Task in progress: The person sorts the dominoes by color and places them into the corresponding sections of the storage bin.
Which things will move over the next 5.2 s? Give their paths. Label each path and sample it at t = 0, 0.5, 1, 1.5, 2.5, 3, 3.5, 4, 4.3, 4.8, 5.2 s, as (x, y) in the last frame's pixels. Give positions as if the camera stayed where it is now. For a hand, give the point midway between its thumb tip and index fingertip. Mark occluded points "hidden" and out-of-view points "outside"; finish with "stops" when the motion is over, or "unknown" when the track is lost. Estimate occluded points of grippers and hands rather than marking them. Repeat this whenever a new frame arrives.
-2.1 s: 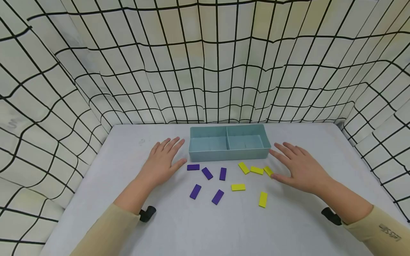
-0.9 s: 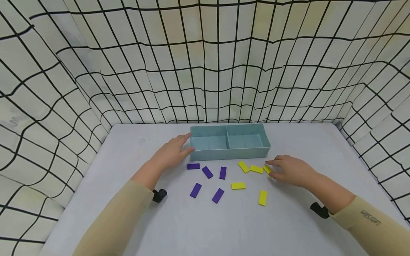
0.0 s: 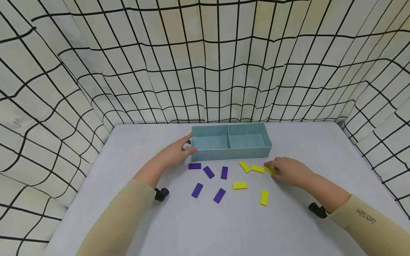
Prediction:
yellow domino: (271, 170) (273, 168) (275, 161) (265, 154) (233, 140) (218, 139) (212, 142) (208, 146) stops
right hand: (260, 172) (264, 169) (266, 163) (257, 156) (225, 142) (210, 140) (204, 143) (201, 146) (200, 143) stops

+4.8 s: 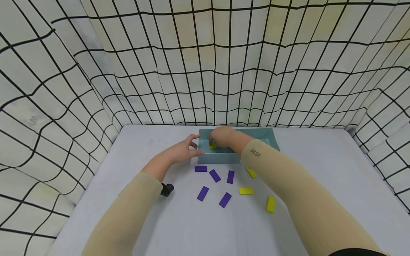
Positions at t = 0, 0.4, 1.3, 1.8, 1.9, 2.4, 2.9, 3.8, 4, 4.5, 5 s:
yellow domino: (271, 204) (271, 204) (271, 204) (271, 204) (271, 204) (271, 204) (271, 204) (273, 205) (272, 200) (268, 183) (256, 162)
right hand: (205, 145) (205, 144) (221, 149) (244, 161) (250, 164) (263, 176) (263, 199) (262, 204) (262, 201) (258, 185) (246, 164)

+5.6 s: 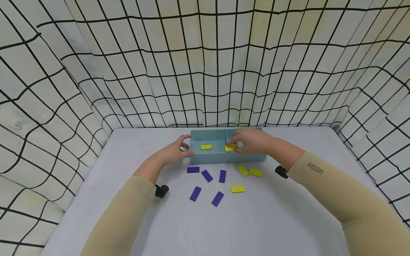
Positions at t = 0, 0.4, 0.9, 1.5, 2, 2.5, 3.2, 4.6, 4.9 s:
yellow domino: (231, 147) (224, 144) (218, 143) (216, 146) stops
right hand: (222, 150) (216, 146) (210, 144) (209, 144) (206, 144) (206, 144) (205, 144) (227, 181) (228, 188)

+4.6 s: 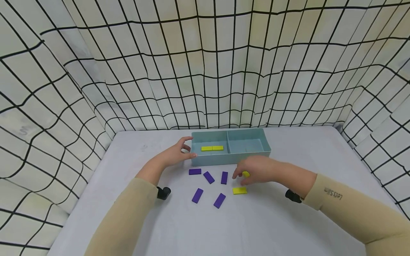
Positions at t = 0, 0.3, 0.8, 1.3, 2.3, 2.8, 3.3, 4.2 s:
yellow domino: (240, 191) (240, 191) (239, 191) (238, 187) (222, 151) (215, 149) (211, 150) (208, 153)
right hand: (229, 183) (230, 189) (230, 192) (230, 187) (213, 152) (206, 150) (203, 150) (200, 151)

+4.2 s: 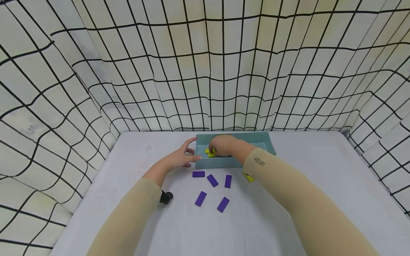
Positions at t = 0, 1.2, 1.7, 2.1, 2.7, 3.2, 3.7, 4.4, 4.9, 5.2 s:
yellow domino: (262, 179) (262, 179) (262, 179) (262, 179) (262, 179) (262, 179) (262, 177) (265, 168) (246, 153) (234, 148)
right hand: (204, 153) (204, 149) (213, 150) (228, 158) (251, 170) (253, 178) (252, 178) (256, 169) (237, 155) (224, 151)

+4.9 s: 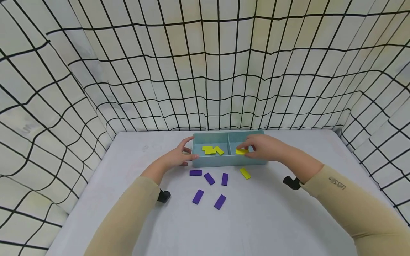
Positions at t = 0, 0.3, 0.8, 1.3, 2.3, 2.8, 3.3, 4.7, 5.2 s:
yellow domino: (242, 151) (230, 147) (221, 151) stops
right hand: (233, 153) (221, 149) (214, 150) (212, 152) (211, 148) (209, 147) (212, 147) (239, 168) (236, 175)

